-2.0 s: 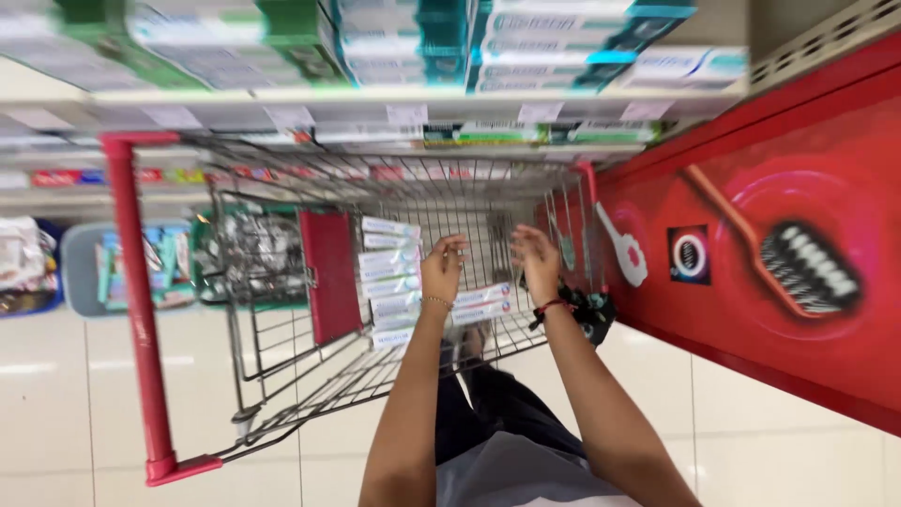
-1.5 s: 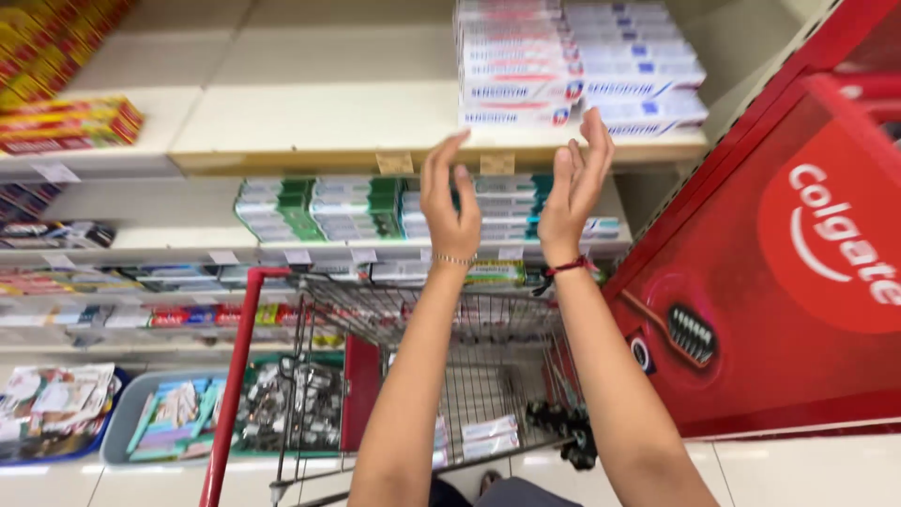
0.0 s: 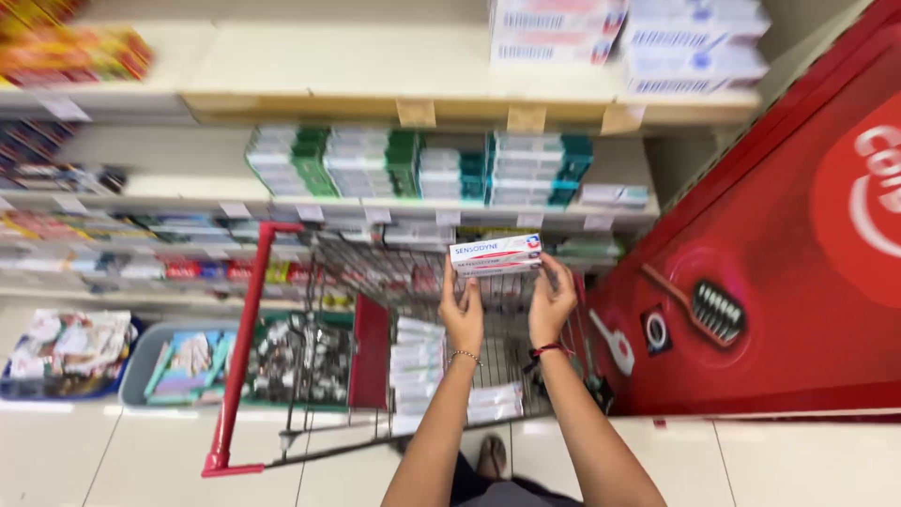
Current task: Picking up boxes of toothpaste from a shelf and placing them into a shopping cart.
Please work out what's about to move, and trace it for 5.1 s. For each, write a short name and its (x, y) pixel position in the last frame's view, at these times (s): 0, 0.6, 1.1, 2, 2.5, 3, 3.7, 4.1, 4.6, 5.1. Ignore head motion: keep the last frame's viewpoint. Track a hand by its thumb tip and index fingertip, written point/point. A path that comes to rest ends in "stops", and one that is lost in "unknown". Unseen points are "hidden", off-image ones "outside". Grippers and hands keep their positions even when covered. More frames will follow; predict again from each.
white and red Sensodyne box bundle: (496, 255) (499, 407) (491, 386) (491, 386) (491, 386) (491, 386) hidden hidden hidden hidden
white and red Sensodyne box bundle: (555, 34) hidden hidden (533, 26) (520, 13) (483, 148) (490, 399) (490, 386) stops
white and red Sensodyne box bundle: outside outside outside outside outside outside outside outside outside (540, 20)
left hand: (472, 279)/(446, 256) (480, 398)/(464, 389) (477, 351)/(479, 332) (487, 37)/(465, 4) (472, 47)/(456, 5) (449, 187)/(426, 164) (468, 418)/(459, 399) (470, 382)/(465, 366) (484, 192)/(495, 165) (506, 56)/(474, 18)
right hand: (544, 271)/(545, 256) (529, 409)/(530, 417) (530, 346)/(527, 339) (551, 74)/(601, 20) (568, 78)/(587, 19) (538, 182)/(548, 150) (516, 406)/(516, 413) (515, 379)/(513, 376) (555, 177)/(563, 149) (538, 61)/(590, 26)

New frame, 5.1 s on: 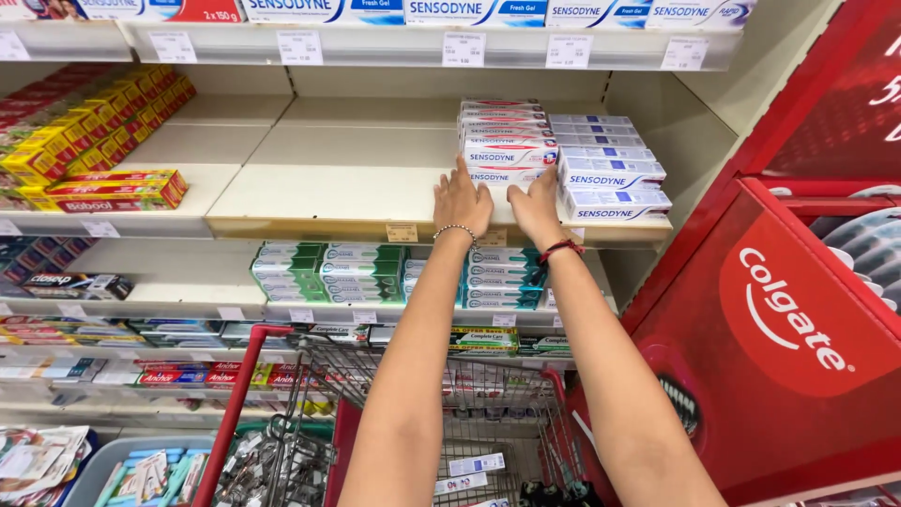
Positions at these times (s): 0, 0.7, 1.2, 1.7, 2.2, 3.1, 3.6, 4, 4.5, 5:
white and red Sensodyne box bundle: (510, 163) (510, 165) (480, 345) (478, 505) (473, 485) (473, 485) (473, 485) (473, 485) (473, 485) hidden
white and red Sensodyne box bundle: (507, 132) (507, 132) hidden hidden hidden (510, 148) (499, 152) (478, 147) (481, 203) (477, 373)
left hand: (483, 185)/(455, 155) (470, 190)/(449, 150) (458, 389)/(436, 352) outside (459, 492)/(446, 459) (476, 155)/(454, 136) (463, 152)/(453, 140) (452, 159)/(428, 137) (445, 221)/(422, 195) (446, 388)/(439, 371)
right hand: (511, 188)/(552, 162) (530, 210)/(555, 175) (510, 378)/(528, 348) outside (509, 476)/(508, 466) (517, 174)/(552, 146) (518, 171)/(548, 149) (522, 169)/(531, 139) (523, 236)/(541, 204) (505, 400)/(517, 375)

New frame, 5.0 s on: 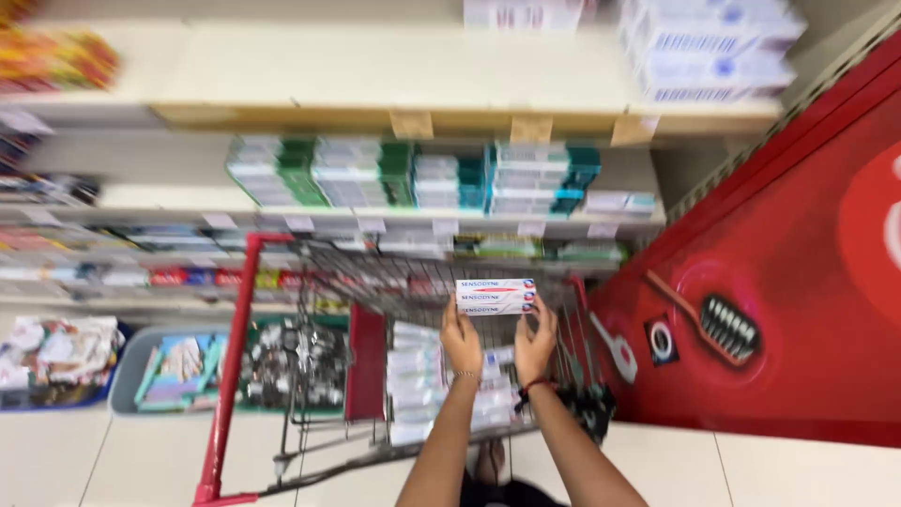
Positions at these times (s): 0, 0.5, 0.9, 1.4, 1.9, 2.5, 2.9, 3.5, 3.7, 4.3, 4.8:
white and red Sensodyne box bundle: (496, 296) (482, 412) (483, 392) (483, 392) (483, 392) (483, 392) (483, 392) (483, 392) (483, 392) (483, 392) hidden
white and red Sensodyne box bundle: (524, 13) (524, 13) (524, 13) (524, 13) outside outside (525, 11) (519, 34) (518, 14) (483, 254) (493, 395)
left hand: (461, 310)/(452, 292) (460, 427)/(452, 418) (442, 369)/(443, 346) (500, 118)/(508, 67) (476, 14)/outside (488, 22)/outside (472, 45)/outside (468, 66)/outside (466, 56)/outside (441, 275)/(418, 242) (464, 410)/(452, 381)
right hand: (525, 321)/(538, 294) (509, 417)/(506, 406) (518, 333)/(516, 319) (565, 96)/(571, 58) (550, 42)/(584, 2) (544, 29)/outside (555, 52)/(580, 8) (546, 68)/outside (550, 55)/outside (513, 277)/(541, 243) (513, 407)/(526, 378)

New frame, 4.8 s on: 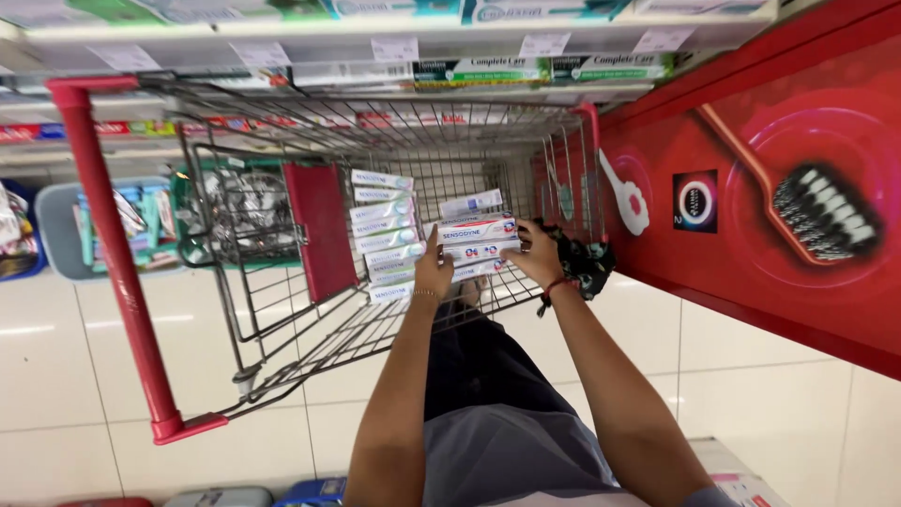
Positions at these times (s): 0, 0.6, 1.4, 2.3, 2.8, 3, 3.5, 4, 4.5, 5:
white and red Sensodyne box bundle: (479, 238) (473, 224) (473, 217) (473, 217) (473, 217) (473, 217) (473, 217) hidden hidden hidden
white and red Sensodyne box bundle: hidden hidden hidden hidden hidden hidden hidden (465, 159) (472, 232) (470, 236)
left hand: (447, 255)/(432, 223) (449, 253)/(440, 224) (436, 137)/(457, 99) outside outside outside outside (412, 166)/(395, 148) (456, 248)/(440, 237) (433, 212)/(440, 188)
right hand: (501, 253)/(516, 219) (519, 244)/(520, 215) (532, 97)/(542, 68) outside outside outside outside (509, 171)/(527, 161) (505, 233)/(510, 228) (517, 173)/(517, 154)

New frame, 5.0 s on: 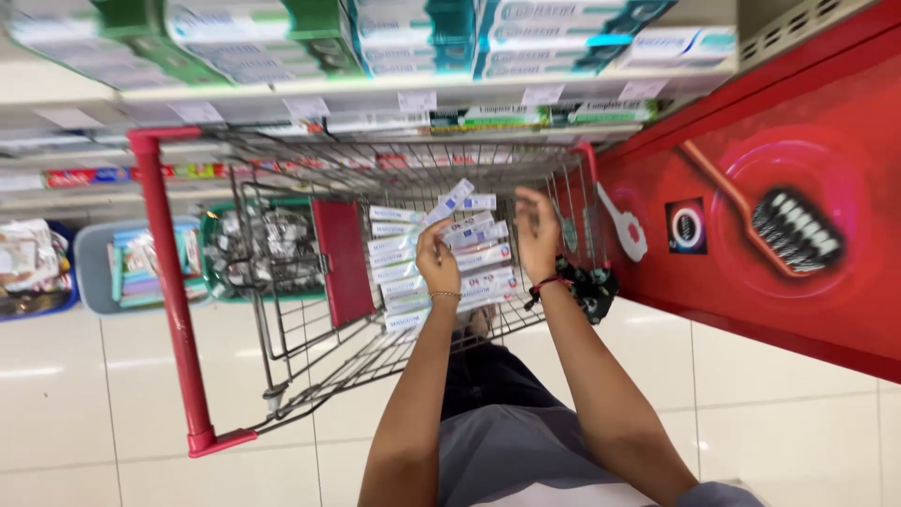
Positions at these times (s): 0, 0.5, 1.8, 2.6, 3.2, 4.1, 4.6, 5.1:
white and red Sensodyne box bundle: hidden hidden outside outside (477, 279) (486, 281) stops
left hand: (441, 247)/(447, 225) outside outside outside (473, 293)/(455, 266) (469, 207)/(483, 172) outside outside
right hand: (520, 210)/(519, 192) outside outside (461, 37)/outside (486, 306)/(476, 271) (518, 181)/(518, 158) outside outside

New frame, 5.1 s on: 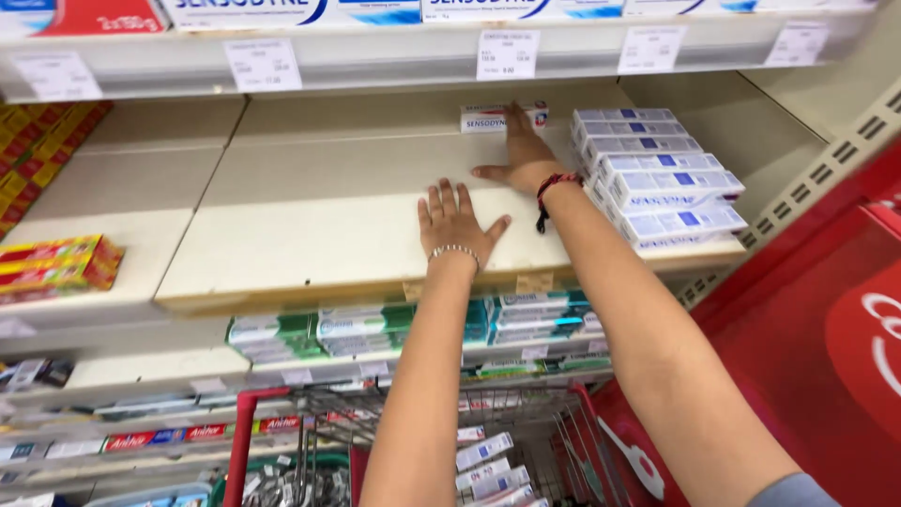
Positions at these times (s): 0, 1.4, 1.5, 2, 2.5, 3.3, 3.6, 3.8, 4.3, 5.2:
white and red Sensodyne box: (503, 117) (530, 392) (525, 440) outside outside (524, 498) (521, 493) (517, 488) (510, 487) (519, 506)
white Sensodyne box with blue panel: (483, 451) (483, 451) (483, 451) (483, 451) (483, 451) (483, 451) (483, 451) (483, 451) (499, 431) (491, 433)
left hand: (508, 217)/(459, 181) (507, 400)/(497, 373) (498, 443)/(494, 422) outside outside (493, 498)/(470, 487) (485, 494)/(470, 482) (472, 472)/(459, 471) (474, 465)/(463, 462) (473, 454)/(449, 449)
right hand: (480, 170)/(511, 102) (537, 399)/(553, 367) (531, 452)/(537, 423) outside (489, 459)/(467, 440) (511, 444)/(492, 428) (513, 440)/(501, 426) (547, 450)/(548, 436) (529, 440)/(526, 444) (508, 422)/(518, 411)

